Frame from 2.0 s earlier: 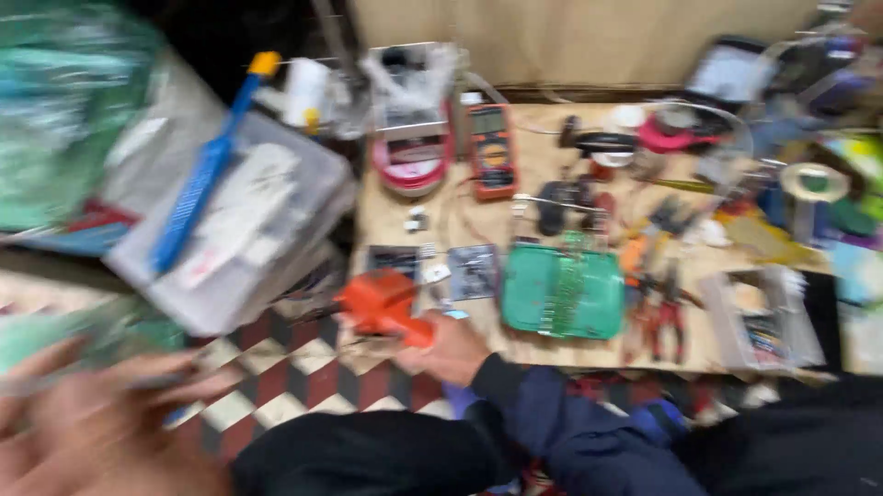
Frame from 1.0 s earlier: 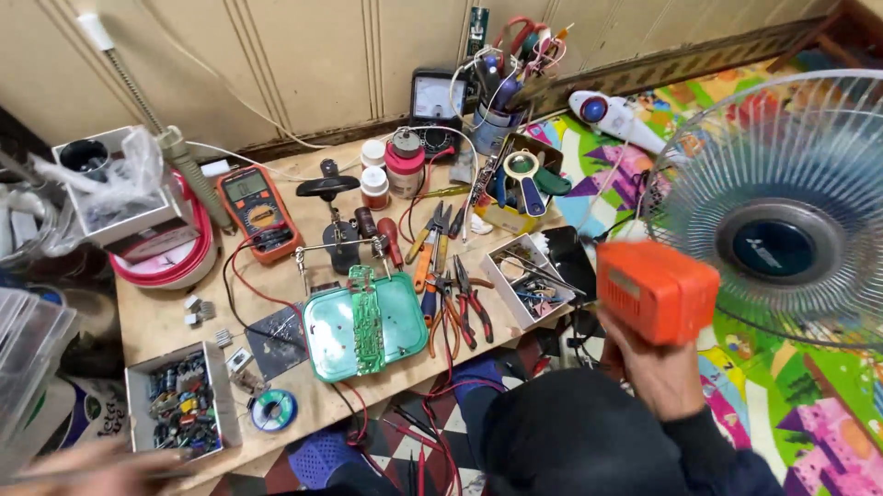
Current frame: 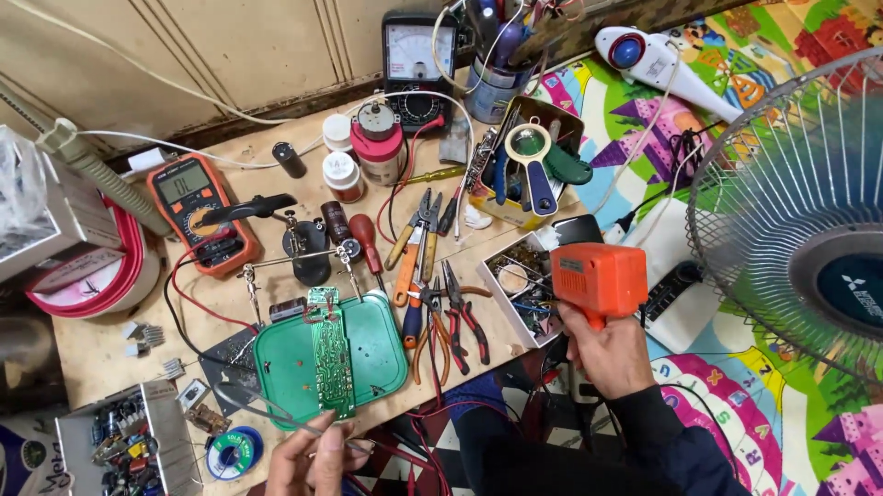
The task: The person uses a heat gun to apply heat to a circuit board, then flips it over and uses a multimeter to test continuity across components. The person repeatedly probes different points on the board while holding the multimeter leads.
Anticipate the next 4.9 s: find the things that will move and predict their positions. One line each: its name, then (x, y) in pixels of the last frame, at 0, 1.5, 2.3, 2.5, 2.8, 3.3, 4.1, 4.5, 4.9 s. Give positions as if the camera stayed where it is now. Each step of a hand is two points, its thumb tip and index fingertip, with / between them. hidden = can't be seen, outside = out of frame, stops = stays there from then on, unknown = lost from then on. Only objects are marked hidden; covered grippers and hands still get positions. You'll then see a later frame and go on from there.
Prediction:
orange soldering gun: (599, 281) (590, 362) (472, 365) (475, 366) (478, 360) (467, 359) (466, 354) (459, 355) (452, 351)
bent silver metal wire: (276, 416) (236, 424) (235, 409) (235, 407) (239, 405) (256, 376) (262, 375) (271, 377) (270, 374)
left hand: (335, 431)/(324, 415) (288, 403)/(287, 398) (296, 384)/(297, 370) (295, 382)/(296, 369) (293, 384)/(295, 370) (308, 361)/(310, 347) (312, 359)/(314, 347) (317, 358)/(316, 343) (318, 356)/(316, 340)
right hand: (563, 306)/(564, 335) (544, 411)/(545, 380) (444, 406)/(436, 372) (441, 405)/(449, 418) (442, 402)/(447, 415) (440, 403)/(442, 412) (438, 398)/(436, 401) (434, 399)/(436, 406) (429, 394)/(430, 393)

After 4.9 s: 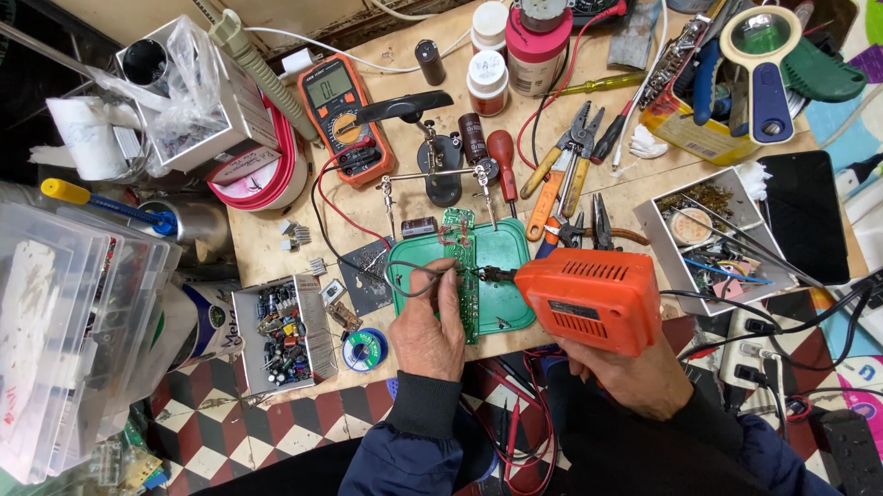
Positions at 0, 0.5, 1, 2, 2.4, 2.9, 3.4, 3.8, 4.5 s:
bent silver metal wire: (403, 289) (402, 288) (402, 287) (434, 267) (460, 285) (483, 274) (482, 280) (467, 275) (454, 278)
left hand: (449, 280)/(448, 263) (447, 276)/(451, 260) (446, 275)/(450, 258) (456, 272)/(452, 268) (465, 280)/(472, 274) (470, 277)/(473, 273) (471, 281)/(480, 271) (470, 275)/(472, 274) (467, 273)/(466, 277)
right hand: (557, 340)/(557, 338) (552, 339)/(557, 335) (545, 339)/(552, 335) (544, 333)/(552, 333) (541, 333)/(551, 334) (539, 333)/(551, 335) (537, 333)/(549, 338) (536, 333)/(548, 338) (530, 332)/(544, 339)

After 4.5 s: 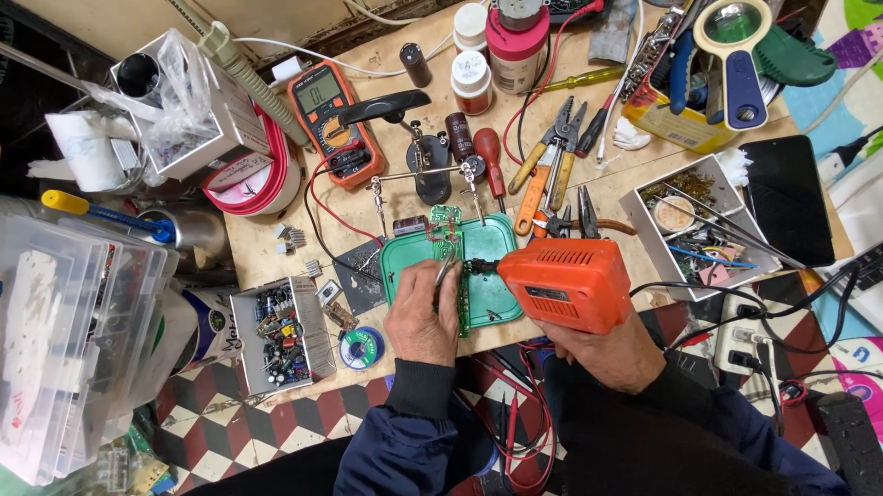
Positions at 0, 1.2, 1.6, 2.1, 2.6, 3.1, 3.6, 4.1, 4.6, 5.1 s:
orange soldering gun: (566, 284) (712, 207) (701, 199) stops
long green and brown circuit board: (450, 256) (449, 252) (444, 246) (434, 251) (438, 262) (449, 253) (386, 329) (351, 488) (376, 423) (371, 403)
bent silver metal wire: (443, 271) (466, 274) (475, 266) (484, 252) (492, 237) (501, 221) (401, 362) outside (419, 417) (411, 401)
left hand: (455, 267)/(455, 270) (462, 274)/(460, 267) (462, 269)/(463, 272) (452, 279)/(459, 276) (449, 293)/(417, 267) (451, 281)/(435, 259) (399, 363)/(376, 318) outside/(347, 485) (380, 449)/(370, 411) (376, 430)/(368, 397)
right hand: (520, 322)/(535, 329) (684, 234)/(666, 251) (660, 250)/(680, 266) (479, 297)/(467, 283) (477, 275)/(484, 280) (478, 278)/(479, 294) (457, 368)/(456, 384) outside (463, 432)/(446, 436) (439, 412)/(448, 445)

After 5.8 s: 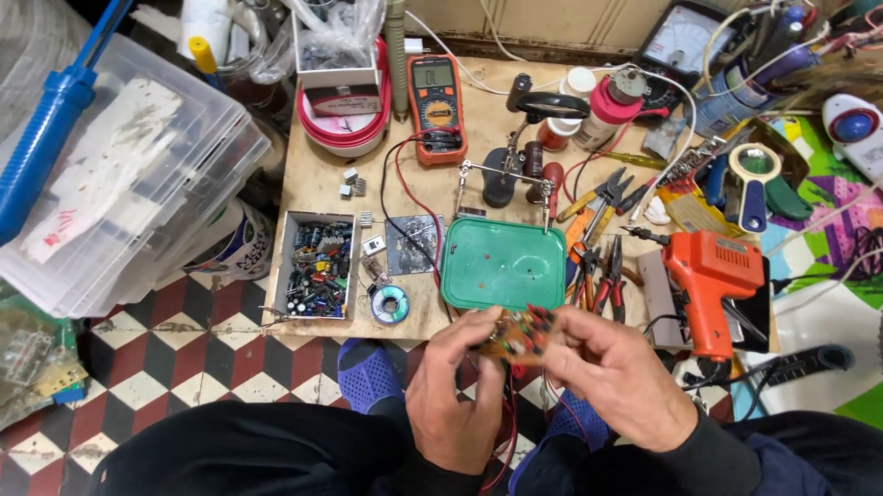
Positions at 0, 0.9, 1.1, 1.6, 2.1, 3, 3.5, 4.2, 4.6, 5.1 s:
long green and brown circuit board: (516, 335) (533, 376) (533, 375) (529, 362) (527, 349) (536, 364) (534, 365) (481, 317) (490, 327) (497, 330)
bent silver metal wire: hidden hidden hidden hidden hidden hidden hidden (596, 430) (652, 310) (676, 335)
left hand: (481, 348)/(488, 325) (520, 384)/(520, 375) (509, 377)/(517, 375) (496, 359)/(507, 350) (486, 353)/(504, 339) (512, 358)/(515, 357) (516, 358)/(515, 358) (494, 338)/(473, 315) (492, 333)/(470, 310) (497, 336)/(480, 306)
right hand: (535, 349)/(534, 355) (560, 364)/(541, 351) (562, 367)/(542, 359) (558, 372)/(546, 345) (535, 363)/(531, 356) (537, 387)/(529, 348) (540, 384)/(526, 353) (545, 366)/(510, 342) (629, 330)/(577, 318) (581, 320)/(561, 303)

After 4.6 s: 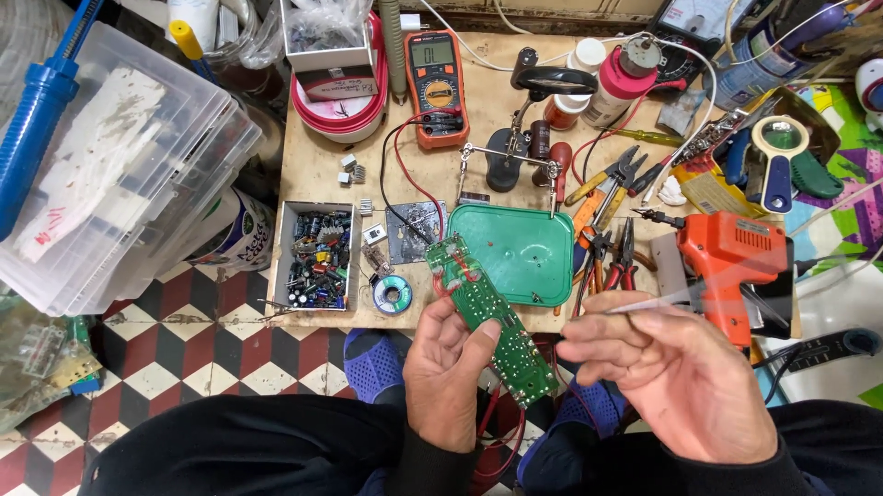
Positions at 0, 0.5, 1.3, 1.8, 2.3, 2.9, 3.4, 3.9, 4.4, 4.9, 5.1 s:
long green and brown circuit board: (491, 320) (497, 322) (509, 334) (506, 331) (503, 330) (501, 334) (500, 334) (516, 320) (509, 295) (508, 319) (508, 319)
bent silver metal wire: (662, 303) (688, 331) (644, 354) (646, 365) (640, 371) (631, 381) (632, 383) (644, 373) (633, 394) (632, 399) (629, 407)
left hand: (493, 326)/(470, 302) (498, 329)/(480, 298) (511, 336)/(497, 300) (506, 335)/(496, 297) (508, 336)/(497, 298) (505, 333)/(497, 299) (505, 335)/(502, 295) (534, 366)/(514, 308) (485, 348)/(493, 301) (481, 344)/(494, 306) (482, 346)/(493, 311)
right hand: (637, 325)/(582, 311) (584, 314)/(564, 296) (526, 323)/(532, 303) (529, 326)/(531, 303) (525, 330)/(532, 306) (522, 332)/(525, 311) (521, 333)/(526, 313) (536, 321)/(546, 299) (560, 321)/(530, 301) (539, 339)/(540, 308) (537, 344)/(540, 318)

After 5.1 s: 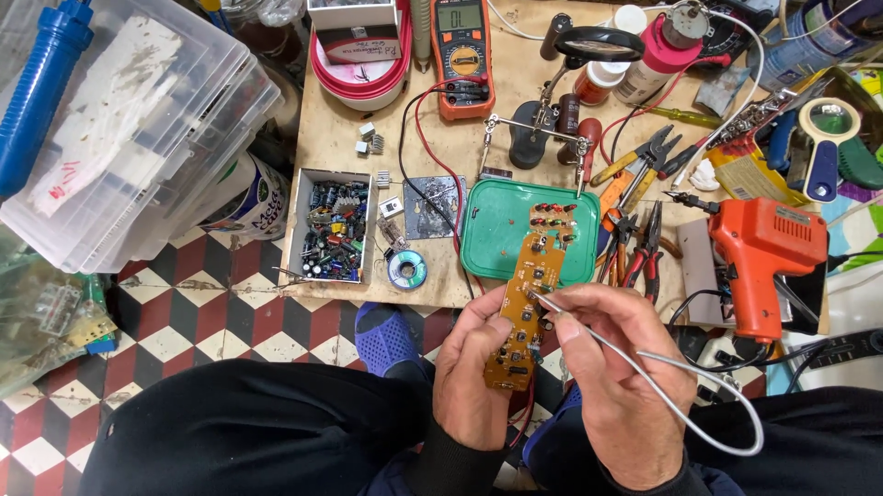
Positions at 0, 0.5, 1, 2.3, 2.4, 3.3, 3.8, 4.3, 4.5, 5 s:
long green and brown circuit board: (531, 298) (531, 294) (529, 294) (529, 283) (529, 283) (530, 282) (527, 283) (520, 303) (517, 298) (507, 291)
bent silver metal wire: (662, 393) (657, 389) (659, 389) (664, 393) (667, 391) (670, 388) (670, 383) (719, 388) (648, 417) (624, 418)
left hand: (504, 323)/(516, 289) (508, 324)/(517, 293) (507, 324)/(516, 293) (513, 315)/(512, 300) (512, 316)/(513, 300) (513, 316)/(513, 299) (511, 313)/(512, 297) (490, 304)/(500, 295) (491, 307)/(498, 295) (501, 313)/(498, 306)
right hand: (565, 323)/(569, 297) (561, 323)/(560, 305) (560, 323)/(558, 309) (561, 330)/(557, 325) (562, 330)/(555, 324) (562, 328)/(559, 319) (559, 327)/(554, 321) (642, 312)/(611, 290) (565, 348)/(548, 329) (537, 340)/(533, 327)

